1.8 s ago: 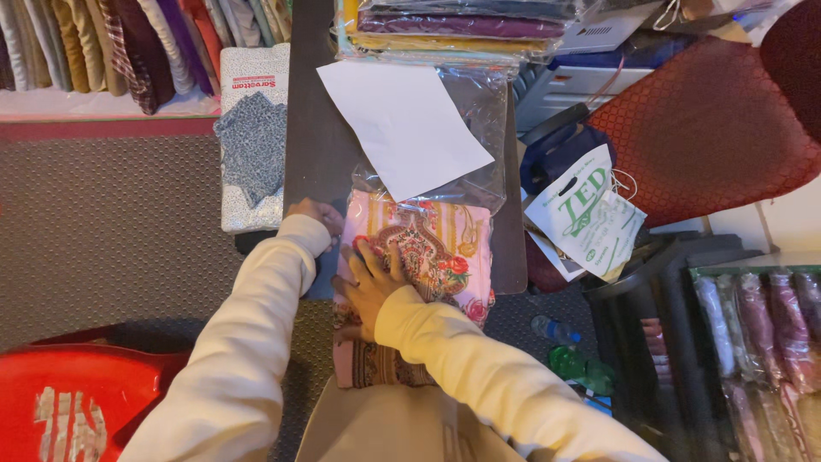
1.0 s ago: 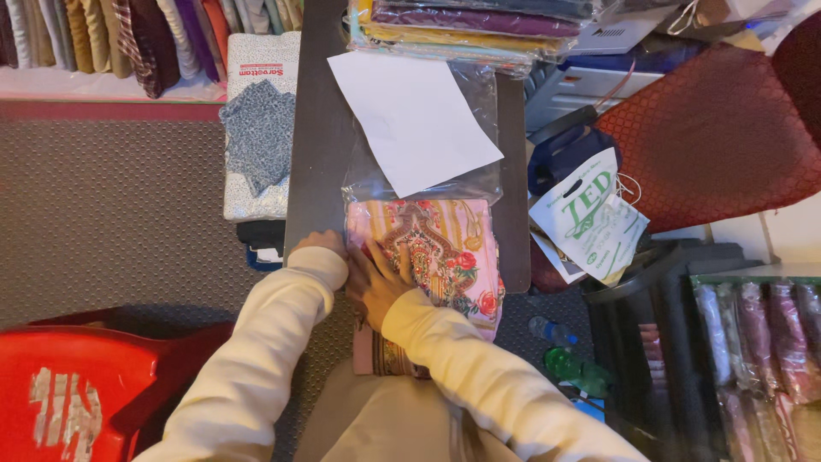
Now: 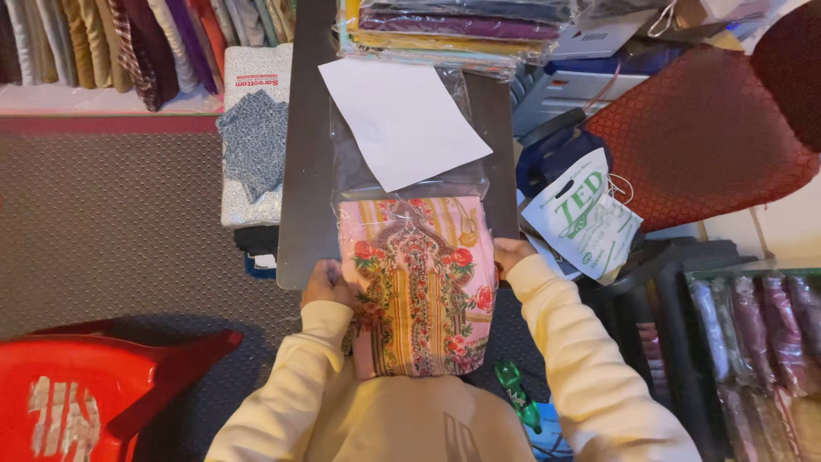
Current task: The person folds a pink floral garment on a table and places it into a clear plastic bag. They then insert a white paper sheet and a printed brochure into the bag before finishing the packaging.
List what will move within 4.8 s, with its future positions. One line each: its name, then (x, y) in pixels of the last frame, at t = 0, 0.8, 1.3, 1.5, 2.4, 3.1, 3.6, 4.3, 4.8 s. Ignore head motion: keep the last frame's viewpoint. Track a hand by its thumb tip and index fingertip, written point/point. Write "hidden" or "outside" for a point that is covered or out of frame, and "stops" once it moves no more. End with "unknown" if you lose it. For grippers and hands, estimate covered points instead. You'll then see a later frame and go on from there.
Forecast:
pink floral garment: (417, 285) (440, 220) (466, 224) (468, 219) (512, 218) (486, 224) (483, 222) (493, 244) (477, 244)
clear plastic ULFAT bag: (410, 193) (346, 166) (327, 164) (327, 149) (356, 152) (336, 156) (341, 155) (340, 213) (349, 176)
left hand: (339, 277)/(343, 276) (395, 268)/(403, 267) (418, 267)/(422, 265) (437, 211)/(432, 206) (483, 172)/(484, 159) (416, 249)/(410, 249) (437, 208)/(429, 184) (449, 173)/(444, 173) (465, 178)/(466, 173)
right hand: (483, 243)/(486, 239) (449, 151)/(458, 135) (505, 200)/(536, 197) (517, 209)/(532, 193) (562, 218)/(555, 186) (535, 256)/(528, 244) (521, 268)/(515, 254) (547, 197)/(548, 177) (528, 203)/(526, 190)

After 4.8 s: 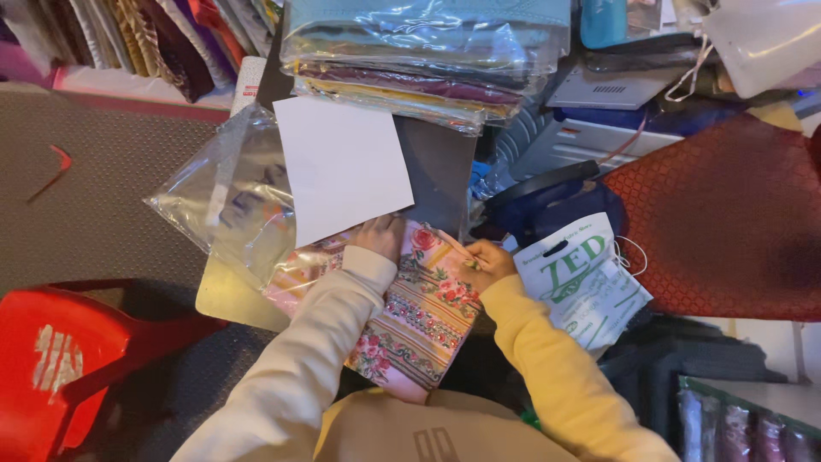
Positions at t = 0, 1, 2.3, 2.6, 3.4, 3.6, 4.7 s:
pink floral garment: (391, 305) (353, 281) (274, 265) (251, 271) (226, 279) (235, 276) (230, 290)
clear plastic ULFAT bag: (263, 218) (239, 216) (253, 179) (271, 167) (256, 184) (240, 194) (267, 191)
left hand: (395, 233)/(398, 228) (305, 311)/(278, 306) (309, 298)/(309, 282) (340, 291)/(345, 289) (314, 283)/(293, 268) (286, 284)/(266, 267) (295, 280)/(285, 270)
right hand: (457, 272)/(462, 256) (416, 291)/(427, 284) (320, 327)/(281, 304) (296, 327)/(255, 310) (280, 324)/(248, 312) (293, 316)/(267, 303) (282, 340)/(245, 331)

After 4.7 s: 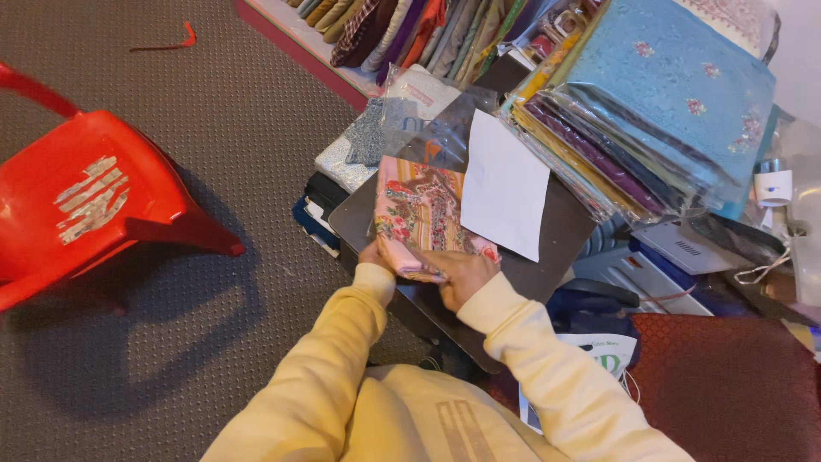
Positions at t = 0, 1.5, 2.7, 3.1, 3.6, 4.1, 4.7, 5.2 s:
pink floral garment: (427, 218) (420, 191) (440, 184) (435, 185) (445, 173) (452, 174) (478, 184) (479, 181)
clear plastic ULFAT bag: (430, 167) (419, 190) (441, 197) (436, 199) (443, 188) (451, 187) (482, 194) (484, 192)
printed brochure with white back: (504, 186) (504, 186) (506, 183) (508, 177) (496, 239) (490, 251) (543, 343) (529, 346)
left hand: (402, 247)/(394, 235) (430, 278)/(434, 273) (399, 272)/(407, 234) (414, 249)/(410, 248) (423, 268)/(425, 256) (442, 263)/(435, 260) (495, 260)/(483, 263) (493, 256)/(478, 256)
right hand: (440, 280)/(417, 256) (422, 241)/(413, 215) (522, 234)/(513, 257) (530, 218)/(536, 220) (523, 305)/(517, 289) (530, 291)/(537, 287) (583, 376)/(584, 351) (574, 370)/(573, 351)

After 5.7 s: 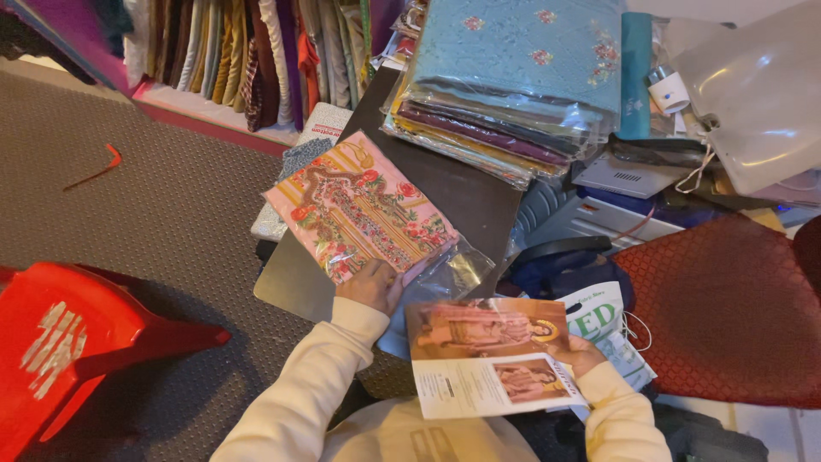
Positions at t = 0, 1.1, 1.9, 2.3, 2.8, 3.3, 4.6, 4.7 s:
pink floral garment: (362, 213) (355, 223) (356, 227) (350, 231) (354, 224) (357, 224) (358, 245) (360, 246)
clear plastic ULFAT bag: (371, 221) (362, 232) (364, 237) (355, 240) (359, 237) (364, 236) (358, 245) (360, 246)
printed brochure with white back: (491, 355) (461, 302) (406, 271) (370, 240) (358, 221) (358, 221) (361, 244) (362, 243)
left hand: (403, 278)/(391, 281) (372, 319)/(370, 315) (377, 335)/(370, 339) (351, 330)/(349, 333) (349, 350)/(337, 310) (355, 335)/(359, 325) (385, 333)/(368, 300) (356, 322)/(326, 296)
right hand: (547, 351)/(541, 332) (512, 340)/(522, 315) (438, 308)/(443, 311) (403, 284)/(410, 301) (414, 302)/(428, 305) (446, 286)/(438, 278) (383, 343)/(383, 287) (400, 325)/(407, 274)

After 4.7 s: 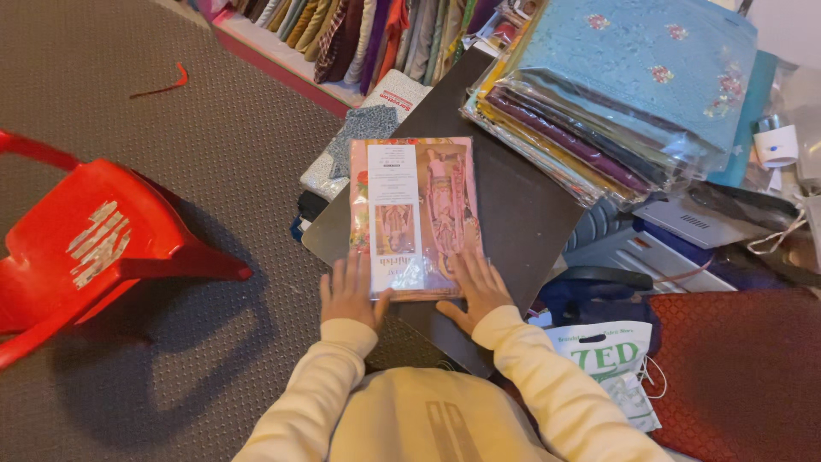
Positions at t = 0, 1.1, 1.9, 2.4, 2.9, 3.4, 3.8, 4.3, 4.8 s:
pink floral garment: (416, 218) (485, 216) (467, 261) (463, 266) (462, 269) (454, 264) (439, 249) (402, 236) (344, 202)
clear plastic ULFAT bag: (416, 218) (485, 216) (467, 261) (463, 266) (462, 269) (454, 264) (439, 249) (402, 236) (344, 202)
left hand: (393, 291)/(370, 258) (372, 237)/(368, 222) (379, 272)/(370, 258) (364, 263)/(363, 254) (387, 253)/(376, 239) (388, 240)/(378, 237) (372, 220)/(371, 210) (342, 198)/(339, 192) (283, 178)/(285, 177)
right hand: (436, 305)/(454, 258) (520, 287)/(515, 275) (511, 337)/(512, 350) (525, 336)/(529, 349) (521, 297)/(528, 309) (512, 297)/(529, 306) (477, 291)/(490, 301) (427, 303)/(433, 309) (381, 244)/(397, 229)

